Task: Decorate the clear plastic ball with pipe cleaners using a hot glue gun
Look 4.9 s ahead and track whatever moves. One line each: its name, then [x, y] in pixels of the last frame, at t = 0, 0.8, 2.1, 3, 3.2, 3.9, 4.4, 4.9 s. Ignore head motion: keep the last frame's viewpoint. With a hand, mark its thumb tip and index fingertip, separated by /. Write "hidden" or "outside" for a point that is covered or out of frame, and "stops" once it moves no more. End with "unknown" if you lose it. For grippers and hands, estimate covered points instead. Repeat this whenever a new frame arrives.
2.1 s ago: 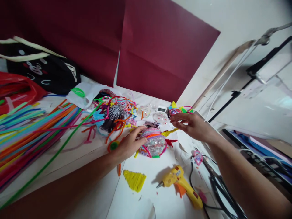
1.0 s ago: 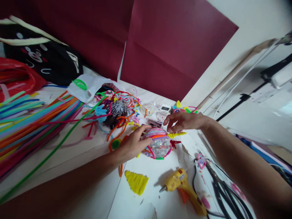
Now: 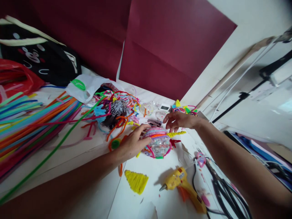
right hand: [168, 130]/[165, 124] [188, 144]/[189, 143] [169, 166]/[162, 158] [169, 163]/[163, 156] [169, 161]/[163, 155] stops

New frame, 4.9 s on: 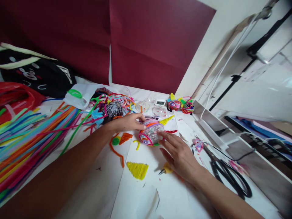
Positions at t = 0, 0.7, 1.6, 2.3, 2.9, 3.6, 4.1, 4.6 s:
yellow hot glue gun: [167, 168] [167, 168] [167, 168] [167, 168] [167, 168] [167, 168] [167, 168] [174, 167]
left hand: [146, 129]/[147, 124] [148, 128]/[154, 120] [147, 127]/[155, 126] [147, 127]/[154, 127] [147, 127]/[155, 127] [149, 127]/[156, 125] [149, 126]/[156, 122] [148, 126]/[154, 125]
right hand: [163, 147]/[157, 144] [164, 147]/[158, 144] [165, 147]/[159, 145] [165, 147]/[159, 144] [165, 148]/[158, 144] [177, 164]/[169, 159] [193, 173]/[190, 165] [185, 172]/[187, 174]

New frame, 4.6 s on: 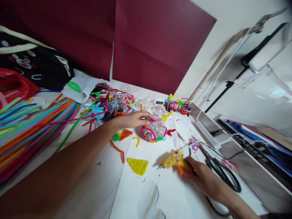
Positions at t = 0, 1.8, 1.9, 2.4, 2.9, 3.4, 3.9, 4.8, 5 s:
yellow hot glue gun: [176, 161] hidden [164, 135] [162, 137] [163, 138] [168, 140] [184, 151] [174, 162] [173, 161]

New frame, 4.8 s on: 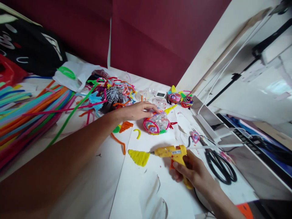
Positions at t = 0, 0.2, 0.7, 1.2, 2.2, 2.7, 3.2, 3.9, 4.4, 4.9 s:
yellow hot glue gun: [176, 155] [174, 153] [171, 151] [172, 152] [172, 152] [171, 153] [175, 150] [212, 129] [229, 124] [239, 122]
yellow pipe cleaner triangle: [140, 158] [140, 158] [140, 158] [134, 157] [132, 178] stops
right hand: [173, 161]/[176, 161] [173, 159]/[177, 159] [178, 156]/[176, 147] [140, 159]/[140, 157] [213, 178]/[210, 171] [179, 163]/[176, 158] [185, 161]/[182, 162] [214, 145]/[210, 135] [217, 137]/[220, 132] [222, 132]/[224, 128]

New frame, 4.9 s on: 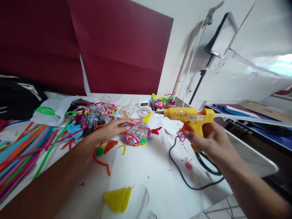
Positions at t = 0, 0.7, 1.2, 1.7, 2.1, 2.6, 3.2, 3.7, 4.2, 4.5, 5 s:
yellow hot glue gun: [192, 119] [186, 122] [182, 123] [180, 125] [178, 126] [175, 129] [172, 129] [171, 136] [175, 138] [177, 140] [179, 142]
left hand: [130, 128]/[135, 125] [131, 130]/[137, 127] [131, 130]/[137, 127] [131, 129]/[137, 128] [131, 130]/[138, 127] [132, 130]/[138, 128] [131, 128]/[138, 128] [132, 130]/[138, 128] [136, 146]/[139, 126] [137, 145]/[141, 126] [137, 143]/[134, 122]
right hand: [182, 131]/[186, 126] [177, 136]/[179, 130] [174, 135]/[177, 132] [173, 138]/[176, 134] [171, 136]/[174, 135] [169, 140]/[171, 138] [166, 140]/[167, 137] [166, 147]/[168, 145] [171, 150]/[172, 146] [171, 151]/[173, 149] [174, 153]/[175, 152]

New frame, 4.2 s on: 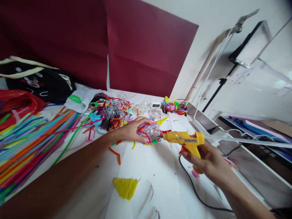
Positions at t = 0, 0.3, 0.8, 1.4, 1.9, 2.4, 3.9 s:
yellow hot glue gun: [187, 141] [189, 143] [190, 145] [191, 146] [189, 147] [187, 151] [179, 148]
left hand: [146, 142]/[152, 125] [148, 141]/[153, 124] [148, 140]/[147, 120] [147, 146]/[143, 121] [146, 148]/[143, 120] [149, 146]/[146, 121] [151, 136]/[143, 115]
right hand: [182, 151]/[182, 149] [182, 153]/[183, 152] [184, 155]/[184, 155] [185, 156]/[184, 156] [184, 157]/[184, 156] [182, 161]/[181, 159] [175, 156]/[176, 144]

